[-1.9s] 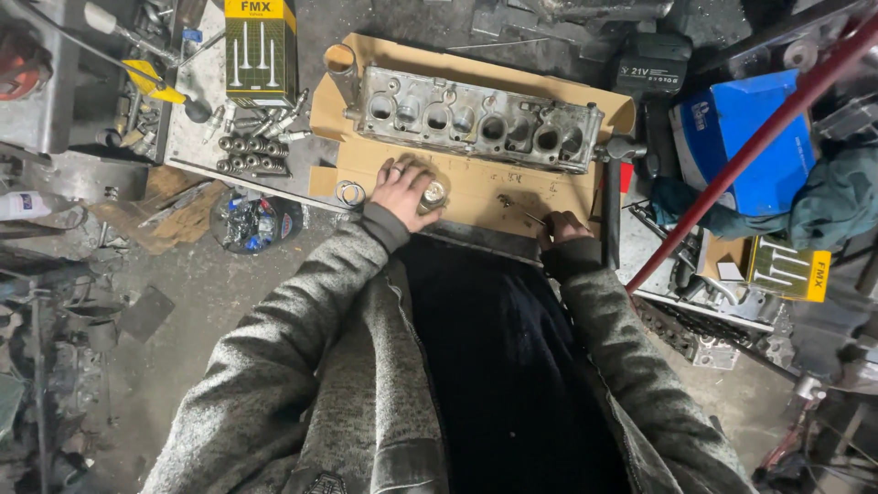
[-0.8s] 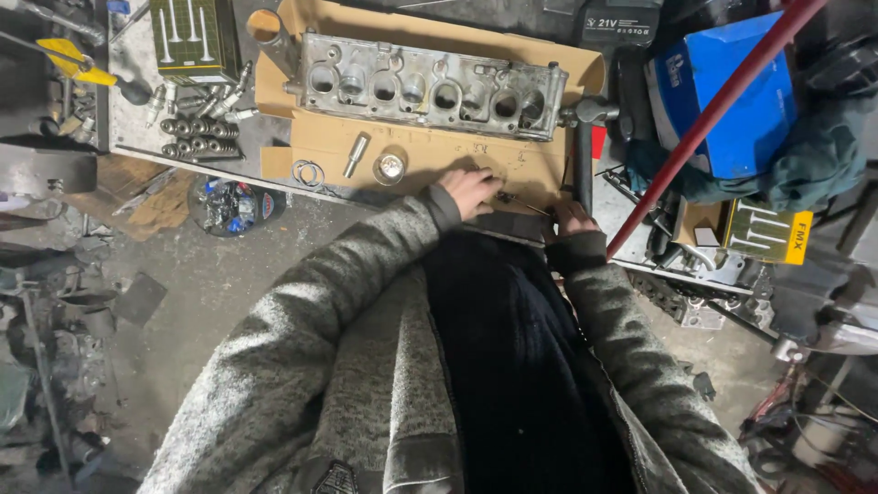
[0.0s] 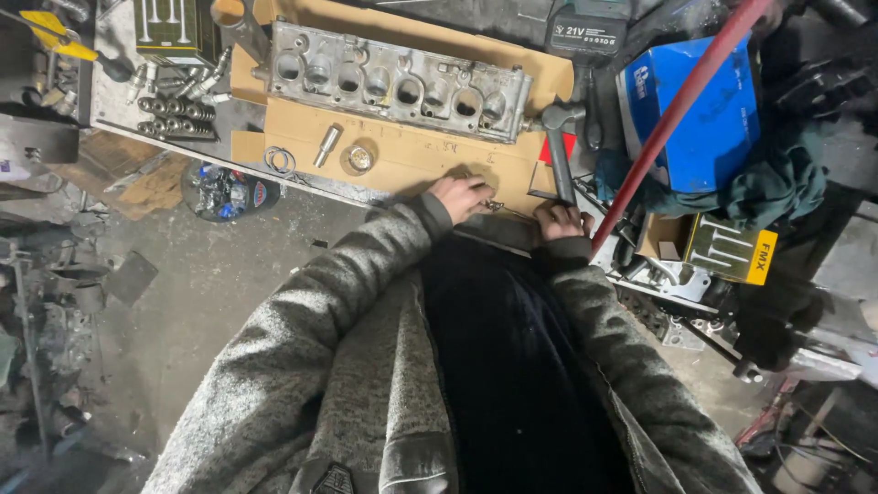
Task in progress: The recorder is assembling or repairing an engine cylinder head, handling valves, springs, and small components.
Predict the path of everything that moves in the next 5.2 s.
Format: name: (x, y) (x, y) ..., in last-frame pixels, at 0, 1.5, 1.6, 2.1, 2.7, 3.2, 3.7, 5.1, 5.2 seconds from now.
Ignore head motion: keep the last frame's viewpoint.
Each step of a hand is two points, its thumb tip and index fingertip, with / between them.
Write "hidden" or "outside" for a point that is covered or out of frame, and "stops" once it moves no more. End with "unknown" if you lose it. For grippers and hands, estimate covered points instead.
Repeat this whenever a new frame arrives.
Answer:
aluminium cylinder head: (398, 82) (398, 82) (398, 82) (398, 82) (398, 82) (398, 82) (398, 82) (431, 98) (432, 103)
small round tin: (359, 158) (361, 151) (350, 145) (241, 106) (258, 128) (258, 128) (258, 128) hidden hidden
cluster of small valve keepers: (494, 206) hidden hidden hidden hidden hidden hidden (532, 212) (532, 212)
black-handled hammer: (560, 156) (589, 170) stops
left hand: (484, 210)/(489, 195) (365, 166)/(358, 133) (359, 164)/(349, 129) (263, 132)/(233, 87) (253, 127)/(248, 92) (232, 45)/(227, 15) (260, 52)/(264, 24) (305, 42)/(272, 38) (303, 47)/(266, 31)
right hand: (537, 228)/(536, 215) (467, 203)/(469, 193) (462, 200)/(464, 191) (461, 199)/(463, 188) (460, 201)/(459, 189) (456, 201)/(455, 187) (481, 188)/(483, 175) (538, 120)/(571, 93) (539, 127)/(568, 102)

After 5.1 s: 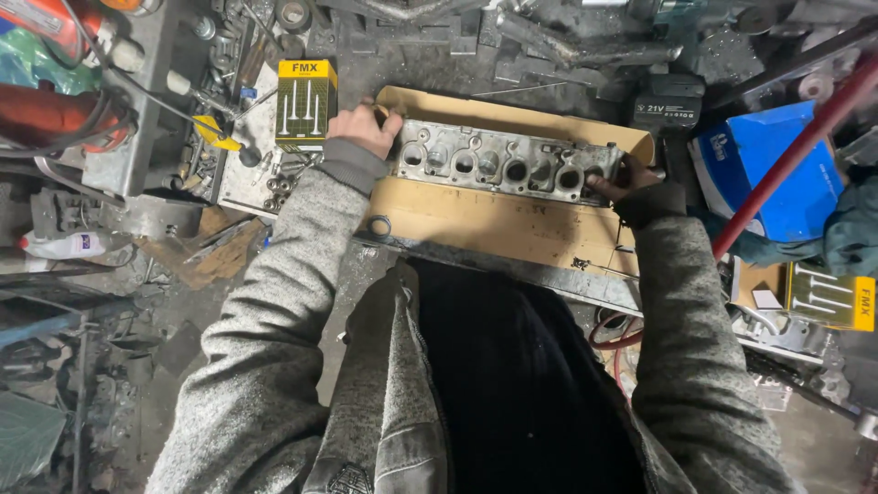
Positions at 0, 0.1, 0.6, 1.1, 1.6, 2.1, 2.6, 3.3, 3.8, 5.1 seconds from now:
aluminium cylinder head: (501, 162) (501, 166) (508, 181) (511, 184) (517, 160) (509, 176) (507, 186) (505, 181) (498, 164) (498, 164)
left hand: (398, 118)/(371, 115) (397, 122)/(368, 111) (395, 149)/(382, 155) (392, 176)/(353, 189) (399, 176)/(369, 184) (398, 208)/(370, 205) (402, 212)/(375, 210) (421, 172)/(414, 171) (436, 163)/(424, 148) (474, 169)/(473, 167)
right hand: (591, 184)/(619, 162) (591, 190)/(617, 170) (597, 216)/(623, 198) (597, 230)/(614, 188) (598, 215)/(633, 170) (612, 230)/(621, 193) (606, 229)/(616, 194) (591, 190)/(588, 181) (560, 200)/(566, 194) (513, 192)/(514, 188)

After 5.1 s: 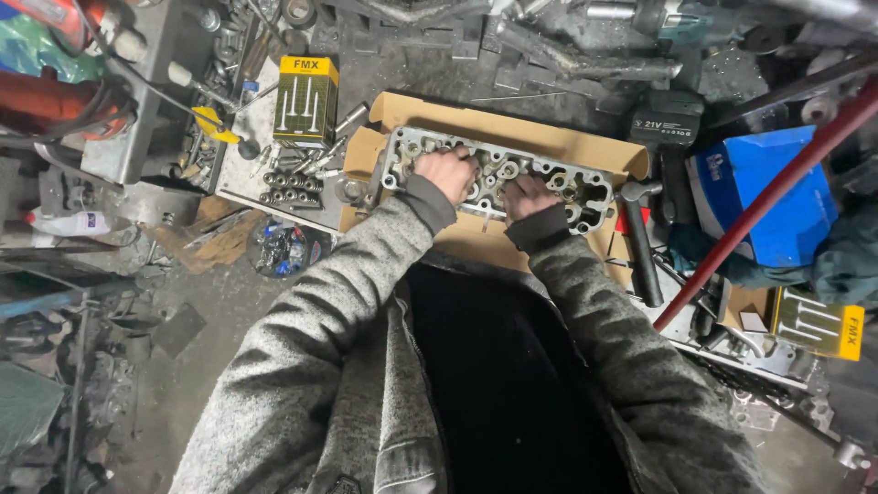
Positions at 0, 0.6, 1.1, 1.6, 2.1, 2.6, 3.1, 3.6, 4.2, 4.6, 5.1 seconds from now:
valve spring with retainer: hidden hidden hidden hidden (218, 186) (180, 173) (374, 156) (390, 154) (388, 161) stops
valve spring with retainer: hidden hidden hidden hidden (286, 161) (301, 158) (438, 153) (420, 142) (412, 148) (406, 151) (406, 151)
left hand: (472, 174)/(471, 171) (443, 200)/(440, 185) (392, 237)/(387, 233) (221, 200)/(209, 194) (248, 191)/(241, 176) (221, 175)/(209, 158) (391, 164)/(383, 140) (403, 165)/(397, 148) (314, 178)/(306, 163) (272, 210)/(259, 189) (271, 209)/(258, 189)
right hand: (510, 199)/(511, 195) (510, 216)/(516, 214) (457, 223)/(458, 216) (309, 180)/(297, 158) (293, 173)/(287, 159) (299, 165)/(305, 145) (433, 152)/(436, 134) (415, 149)/(418, 136) (359, 163)/(359, 139) (305, 199)/(289, 185) (311, 197)/(299, 191)

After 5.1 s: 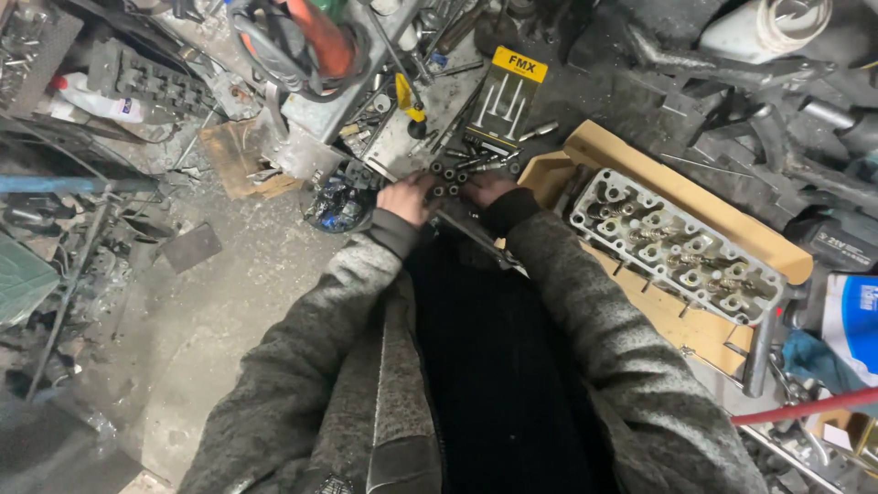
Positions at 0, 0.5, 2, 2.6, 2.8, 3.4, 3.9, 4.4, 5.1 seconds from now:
valve spring with retainer: (428, 188) (549, 199) (642, 245) stops
valve spring with retainer: (469, 191) (620, 211) (668, 244) stops
valve spring with retainer: hidden hidden (437, 178) (450, 174) (561, 198) (674, 251) (671, 252) (673, 259) (676, 270)
valve spring with retainer: hidden hidden (478, 180) (508, 180) (620, 208) (712, 267) (702, 257) (703, 263) (704, 272)
valve spring with retainer: hidden hidden hidden hidden hidden hidden hidden (515, 211) (437, 189)
valve spring with retainer: hidden hidden hidden hidden hidden hidden hidden (620, 236) (456, 165)
left hand: (442, 203)/(436, 180) (562, 204)/(560, 184) (432, 185)/(442, 159) (458, 185)/(459, 160) (575, 213)/(571, 188) (666, 259)/(684, 252) (661, 266)/(679, 252) (477, 186)/(478, 169) (447, 198)/(435, 180)
right hand: (473, 201)/(461, 189) (610, 215)/(615, 193) (490, 197)/(475, 173) (505, 196)/(506, 173) (608, 217)/(620, 199) (710, 268)/(717, 261) (697, 261)/(712, 250) (575, 222)/(581, 203) (460, 186)/(445, 163)

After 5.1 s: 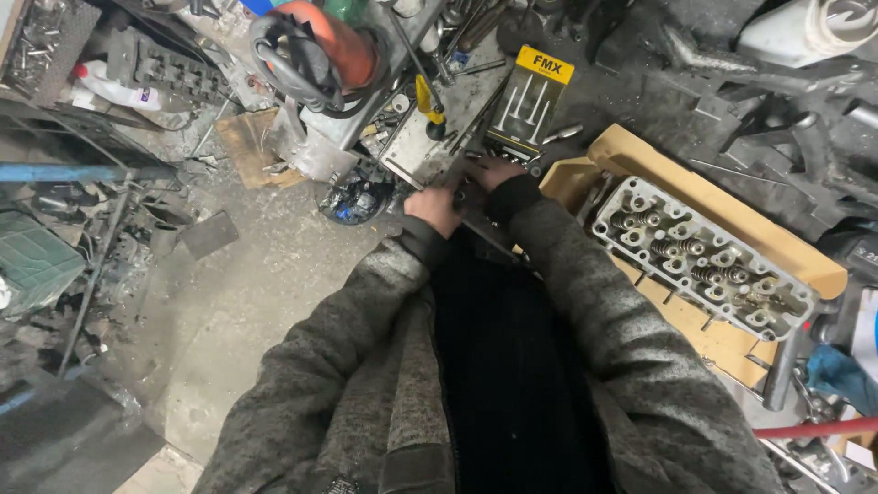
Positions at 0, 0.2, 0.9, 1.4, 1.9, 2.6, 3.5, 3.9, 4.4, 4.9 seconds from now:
thin metal pick-up rod: hidden hidden hidden hidden hidden hidden hidden (730, 394) (718, 389) (713, 388)
cluster of small valve keepers: hidden hidden (691, 369) (691, 369) (691, 369) (691, 369) (703, 371) (708, 373) (701, 366) (714, 370)
valve spring with retainer: (457, 200) (493, 194) outside outside outside stops
valve spring with retainer: (476, 174) (549, 190) outside outside outside stops
left hand: (467, 204)/(454, 186) (485, 203)/(478, 174) (746, 323)/(768, 302) (720, 310)/(739, 303) (728, 348)/(743, 331) (685, 389)/(687, 375) (686, 376)/(696, 371) (696, 374)/(702, 366) (703, 370)/(709, 365) (713, 376)/(723, 364)
right hand: (480, 191)/(464, 168) (529, 197)/(526, 173) (804, 329)/(824, 317) (769, 323)/(786, 309) (769, 388)/(783, 380) (734, 414)/(741, 402) (724, 416)/(727, 405) (734, 411)/(733, 403) (720, 403)/(720, 394) (698, 394)/(701, 384)

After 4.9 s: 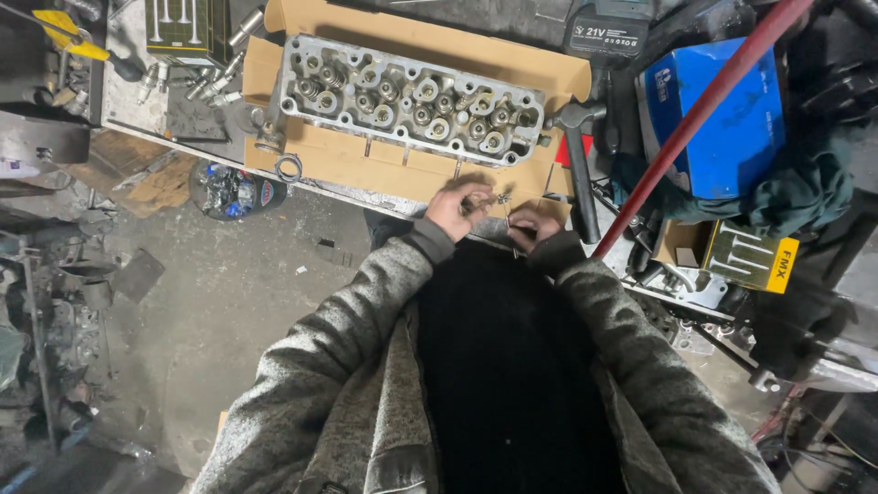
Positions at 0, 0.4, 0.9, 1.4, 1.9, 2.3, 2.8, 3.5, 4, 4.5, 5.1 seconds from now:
thin metal pick-up rod: (508, 220) (491, 220) (484, 221) (482, 221) (471, 216) (464, 212) (460, 215) (463, 199) (454, 185) (449, 182) (448, 177)
cluster of small valve keepers: (501, 200) (495, 199) (491, 206) (487, 197) (478, 193) (472, 185) (477, 189) (477, 182) (469, 177) (464, 175) (463, 170)
left hand: (487, 207)/(491, 189) (495, 208)/(495, 193) (494, 216)/(492, 202) (493, 211)/(492, 195) (483, 206)/(478, 191) (476, 201)/(477, 178) (476, 203)/(475, 188) (469, 200)/(474, 193) (472, 191)/(469, 176) (466, 189)/(464, 173) (465, 184)/(465, 168)
right hand: (509, 233)/(511, 222) (504, 220)/(503, 204) (503, 208)/(503, 198) (514, 175)/(517, 167) (522, 127)/(521, 113) (524, 138)/(522, 122) (483, 199)/(485, 182) (483, 193)/(488, 185) (507, 165)/(514, 157) (507, 153)/(507, 141) (506, 153)/(507, 139)

